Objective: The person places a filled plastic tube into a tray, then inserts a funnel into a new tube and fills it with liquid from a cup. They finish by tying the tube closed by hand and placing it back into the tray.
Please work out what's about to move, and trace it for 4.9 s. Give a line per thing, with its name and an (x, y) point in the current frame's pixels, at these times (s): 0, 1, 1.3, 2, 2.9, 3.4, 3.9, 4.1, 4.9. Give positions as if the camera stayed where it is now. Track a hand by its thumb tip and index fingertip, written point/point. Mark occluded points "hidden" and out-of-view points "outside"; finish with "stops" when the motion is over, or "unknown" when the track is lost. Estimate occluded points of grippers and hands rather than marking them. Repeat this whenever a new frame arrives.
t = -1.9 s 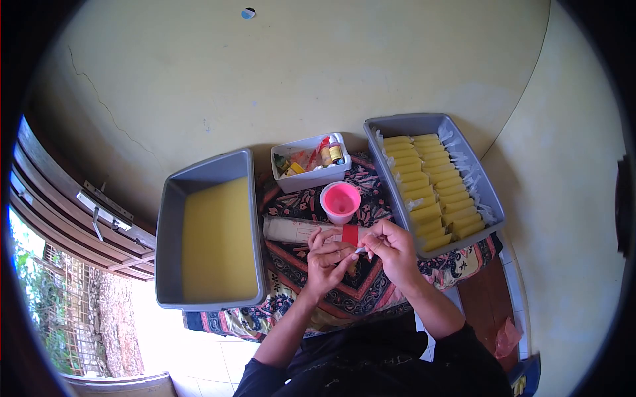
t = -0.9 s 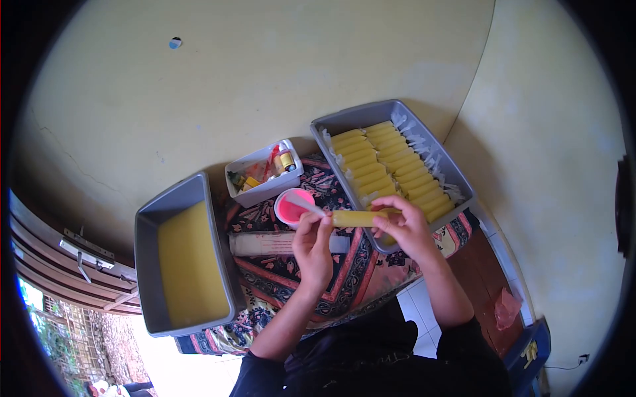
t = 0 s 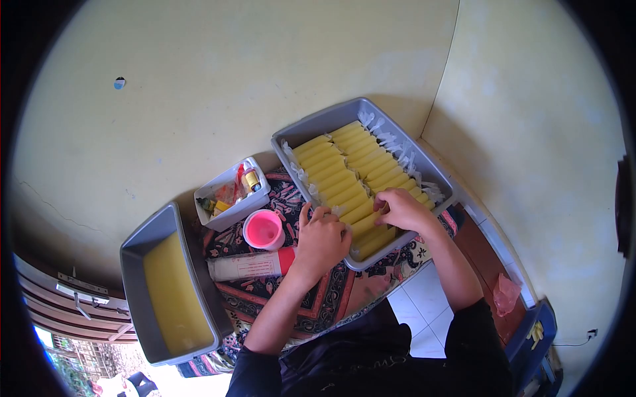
clear plastic tube sleeve: hidden hidden hidden hidden hidden (297, 257) (299, 259) (301, 260) (311, 247)
left hand: (348, 228)/(341, 228) (333, 250)/(332, 232) (301, 259)/(298, 246) (292, 273)/(288, 261) (284, 257)/(284, 256) (293, 262)/(292, 255) (298, 262)/(294, 259) (297, 259)/(293, 258) (287, 270)/(283, 263)
right hand: (379, 219)/(378, 208) (366, 207)/(372, 202) (330, 224)/(333, 219) (322, 259)/(311, 246) (319, 262)/(316, 257) (302, 263)/(304, 251) (305, 261)/(308, 258) (308, 262)/(308, 260) (344, 203)/(339, 204)

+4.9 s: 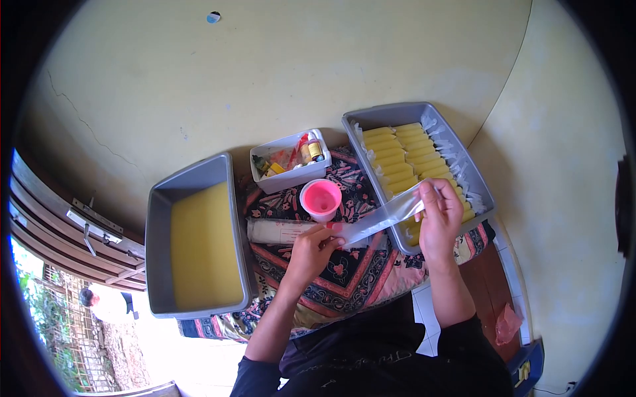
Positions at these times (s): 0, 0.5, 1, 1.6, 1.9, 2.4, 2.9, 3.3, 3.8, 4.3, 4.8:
clear plastic tube sleeve: (379, 219) (386, 207) (365, 276) (321, 257) (310, 257) (308, 261) (312, 255) (315, 255) (332, 239) (386, 234) (395, 229)
pink funnel: (322, 198) (322, 198) (322, 198) (322, 198) (322, 198) (322, 196) (336, 183) (341, 188) (352, 188) (406, 177) (420, 177)
left hand: (341, 241)/(339, 233) (330, 246)/(326, 244) (319, 235)/(321, 223) (305, 235)/(308, 232) (295, 233)/(299, 231) (295, 233)/(293, 232) (308, 220)/(304, 218) (317, 218)/(314, 215) (331, 207)/(329, 201) (402, 202)/(395, 179) (411, 198)/(405, 174)
right hand: (427, 182)/(420, 183) (452, 168)/(444, 170) (371, 214)/(369, 214) (321, 234)/(322, 230) (324, 218)/(327, 210) (326, 210)/(324, 205) (348, 200)/(347, 195) (353, 206)/(353, 202) (365, 205)/(365, 197) (420, 203)/(423, 188) (440, 198)/(440, 190)

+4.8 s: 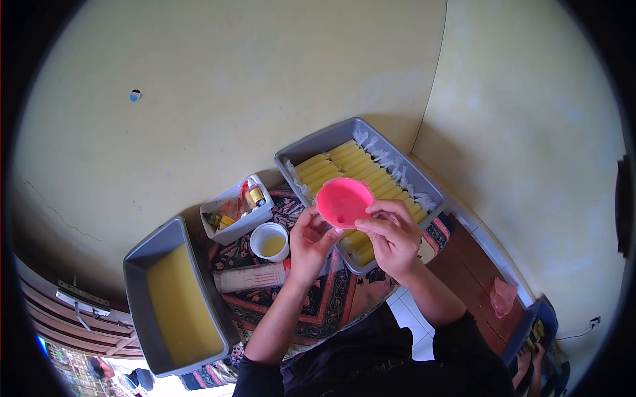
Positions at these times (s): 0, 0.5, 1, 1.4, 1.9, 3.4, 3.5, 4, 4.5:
clear plastic tube sleeve: (333, 258) (317, 263) (290, 268) (271, 274) (270, 280) (308, 260) (308, 260) (303, 261) (297, 266)
pink funnel: (345, 203) (323, 212) (280, 221) (254, 233) (250, 245) (306, 213) (306, 214) (298, 216) (290, 219)
translucent plastic cup: (269, 242) (269, 242) (269, 242) (277, 249) (275, 246) (297, 172) (294, 172) (283, 177) (273, 185)
left hand: (342, 226)/(331, 204) (329, 230)/(322, 213) (293, 239)/(284, 225) (268, 251)/(257, 236) (264, 261)/(252, 245) (315, 230)/(296, 212) (313, 230)/(295, 213) (308, 234)/(289, 216) (301, 238)/(283, 221)
right hand: (365, 221)/(359, 216) (342, 232)/(341, 224) (306, 223)/(304, 212) (286, 247)/(287, 239) (287, 235)/(294, 232) (335, 176)/(341, 183) (333, 179)/(340, 185) (328, 184)/(335, 189) (325, 176)/(329, 186)

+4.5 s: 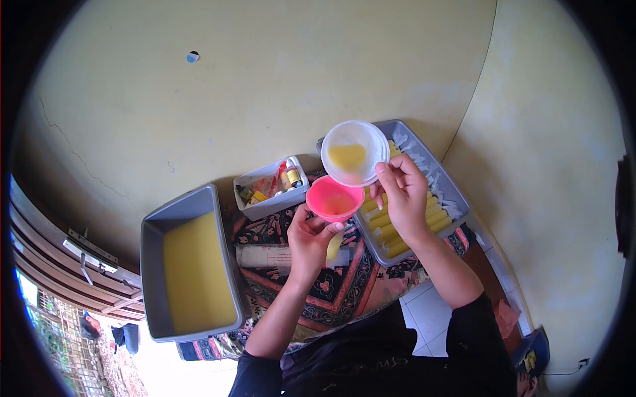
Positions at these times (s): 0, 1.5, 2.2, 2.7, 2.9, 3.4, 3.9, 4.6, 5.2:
clear plastic tube sleeve: (333, 246) (288, 248) (292, 249) (298, 254) (295, 255) (292, 253) (318, 237) (334, 241) (336, 243)
pink funnel: (335, 199) (267, 204) (275, 203) (303, 193) (310, 183) (307, 211) stops
translucent plastic cup: (354, 154) (302, 221) (296, 232) stops
left hand: (343, 219)/(327, 200) (283, 224)/(265, 206) (290, 223)/(272, 206) (291, 223)/(281, 214) (287, 221)/(278, 217) (291, 223)/(282, 220) (296, 221)/(301, 211) (322, 232)/(332, 234) (322, 231)/(331, 235)
right hand: (379, 163)/(381, 173) (327, 214)/(326, 200) (320, 201)/(321, 173) (314, 207)/(316, 191) (320, 198)/(326, 183) (319, 218)/(314, 200) (312, 216)/(314, 210) (321, 210)/(325, 209) (324, 210)/(329, 210)

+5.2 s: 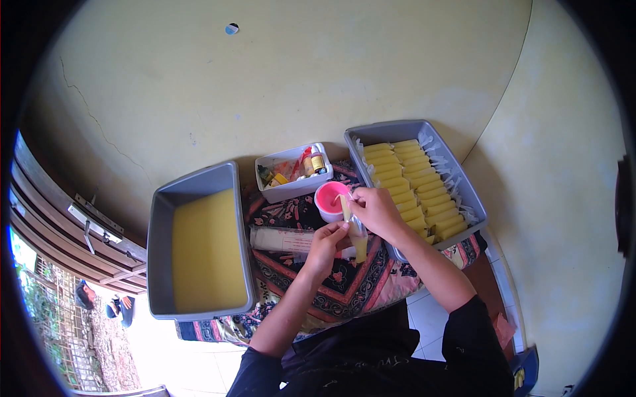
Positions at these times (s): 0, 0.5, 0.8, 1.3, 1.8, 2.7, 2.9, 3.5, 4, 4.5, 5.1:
clear plastic tube sleeve: (358, 233) (348, 220) (346, 224) (347, 234) (357, 240) (358, 239) (355, 237) (345, 226) (352, 239) (343, 254) (332, 249)
left hand: (345, 220)/(354, 225) (348, 197)/(348, 193) (338, 189)/(338, 179) (341, 214)/(347, 210) (348, 226)/(356, 229) (350, 230)/(357, 234) (348, 230)/(354, 233) (338, 203)/(336, 195) (340, 220)/(361, 216) (334, 236)/(359, 236) (326, 233)/(341, 247)
right hand: (351, 199)/(354, 200) (360, 190)/(362, 189) (352, 182)/(351, 180) (350, 187)/(347, 189) (346, 190)/(353, 192) (345, 199)/(353, 201) (345, 197)/(352, 200) (348, 198)/(346, 190) (351, 200)/(349, 203) (343, 216)/(345, 222) (348, 205)/(347, 212)

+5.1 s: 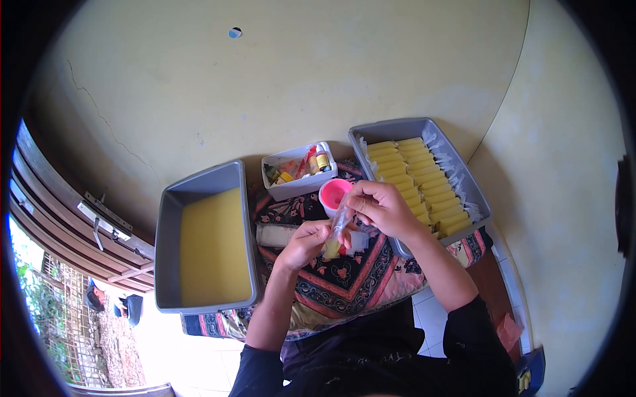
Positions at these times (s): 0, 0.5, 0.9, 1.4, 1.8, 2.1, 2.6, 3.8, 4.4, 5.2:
left hand: (327, 226)/(342, 241) (334, 220)/(340, 231) (337, 223)/(346, 229) (342, 225)/(345, 242) (340, 241)/(339, 254) (334, 242)/(339, 250) (341, 241)/(340, 247) (326, 227)/(331, 236) (329, 227)/(332, 240) (331, 231)/(333, 237)
right hand: (348, 199)/(347, 206) (359, 197)/(353, 182) (349, 214)/(342, 205) (355, 226)/(354, 225) (367, 227)/(367, 228) (347, 224)/(357, 235) (356, 219)/(359, 235) (360, 217)/(357, 221) (359, 219)/(360, 219) (351, 222)/(354, 221)

